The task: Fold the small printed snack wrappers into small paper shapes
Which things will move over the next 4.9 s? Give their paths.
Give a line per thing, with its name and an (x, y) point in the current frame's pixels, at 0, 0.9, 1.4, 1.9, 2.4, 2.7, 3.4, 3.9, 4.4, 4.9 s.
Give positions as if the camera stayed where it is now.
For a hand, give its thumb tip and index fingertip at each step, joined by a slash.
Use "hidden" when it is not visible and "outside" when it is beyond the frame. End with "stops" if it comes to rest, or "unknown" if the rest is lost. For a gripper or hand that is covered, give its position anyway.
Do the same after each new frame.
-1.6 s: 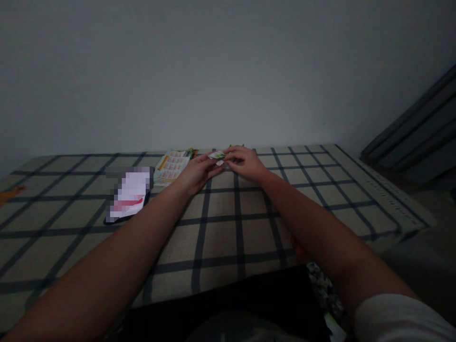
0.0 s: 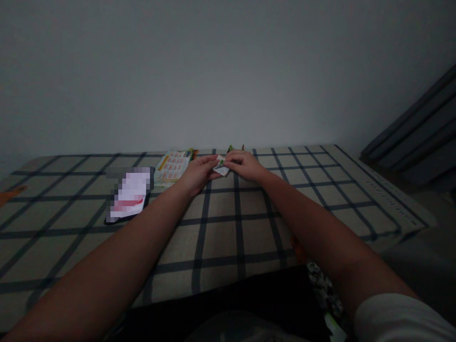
small white and green printed wrapper: (221, 166) (224, 164) (225, 167) (224, 166) (226, 170) (224, 166) (227, 166) (230, 168) (228, 165) (227, 161)
left hand: (222, 161)/(222, 159) (221, 163)/(222, 152) (227, 163)/(224, 160) (225, 162)/(224, 159) (225, 163)/(223, 168) (222, 160)/(221, 162) (221, 163)/(220, 165) (226, 167)/(224, 170) (226, 163)/(223, 165) (223, 161)/(221, 163)
right hand: (223, 165)/(223, 168) (224, 160)/(227, 163) (223, 162)/(226, 163) (224, 159)/(225, 160) (224, 162)/(228, 166) (223, 157)/(225, 161) (225, 155)/(228, 160) (228, 157)/(229, 161) (224, 158)/(228, 164) (222, 158)/(226, 164)

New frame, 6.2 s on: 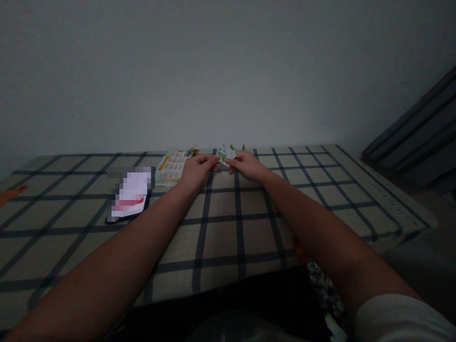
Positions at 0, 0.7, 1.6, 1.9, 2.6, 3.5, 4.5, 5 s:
small white and green printed wrapper: (227, 156) (223, 158) (219, 157) (220, 157) (223, 155) (224, 155) (223, 166) (226, 167)
left hand: (219, 157)/(219, 161) (226, 160)/(220, 167) (223, 159)/(221, 161) (225, 161)/(221, 162) (221, 161)/(219, 154) (221, 157)/(221, 161) (226, 162)/(224, 162) (227, 166)/(223, 168)
right hand: (222, 161)/(226, 165) (223, 168)/(228, 168) (223, 162)/(222, 165) (224, 160)/(223, 161) (230, 155)/(225, 152) (225, 155)/(229, 157) (224, 162)/(225, 160) (225, 157)/(225, 157)

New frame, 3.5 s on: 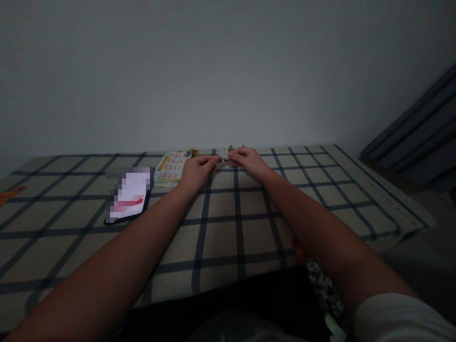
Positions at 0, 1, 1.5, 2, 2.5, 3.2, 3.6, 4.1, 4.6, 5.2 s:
small white and green printed wrapper: (224, 155) (223, 167) (226, 167) (227, 167) (225, 164) (226, 166) (225, 165) (222, 163) (218, 162) (216, 161)
left hand: (221, 157)/(220, 162) (226, 162)/(224, 162) (227, 166)/(223, 168) (228, 166)/(223, 166) (226, 166)/(221, 165) (228, 165)/(224, 166) (228, 165)/(223, 167) (224, 162)/(221, 164) (222, 161)/(216, 170) (218, 157)/(212, 167)
right hand: (225, 155)/(229, 157) (223, 162)/(224, 160) (225, 157)/(225, 157) (225, 156)/(228, 159) (225, 155)/(226, 158) (223, 160)/(226, 164) (224, 162)/(226, 167) (222, 165)/(225, 167) (221, 167)/(223, 174) (220, 168)/(224, 176)

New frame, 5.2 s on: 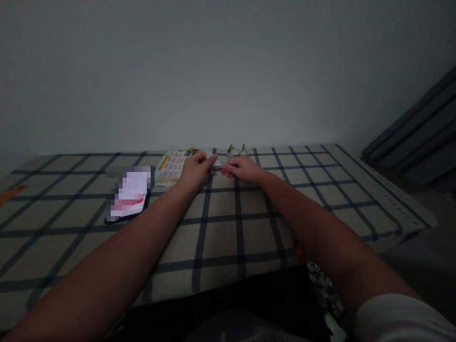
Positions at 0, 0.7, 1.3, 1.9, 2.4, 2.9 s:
left hand: (218, 157)/(212, 166) (219, 155)/(212, 166) (219, 155)/(214, 164) (218, 152)/(216, 162) (225, 159)/(224, 166) (217, 154)/(219, 160)

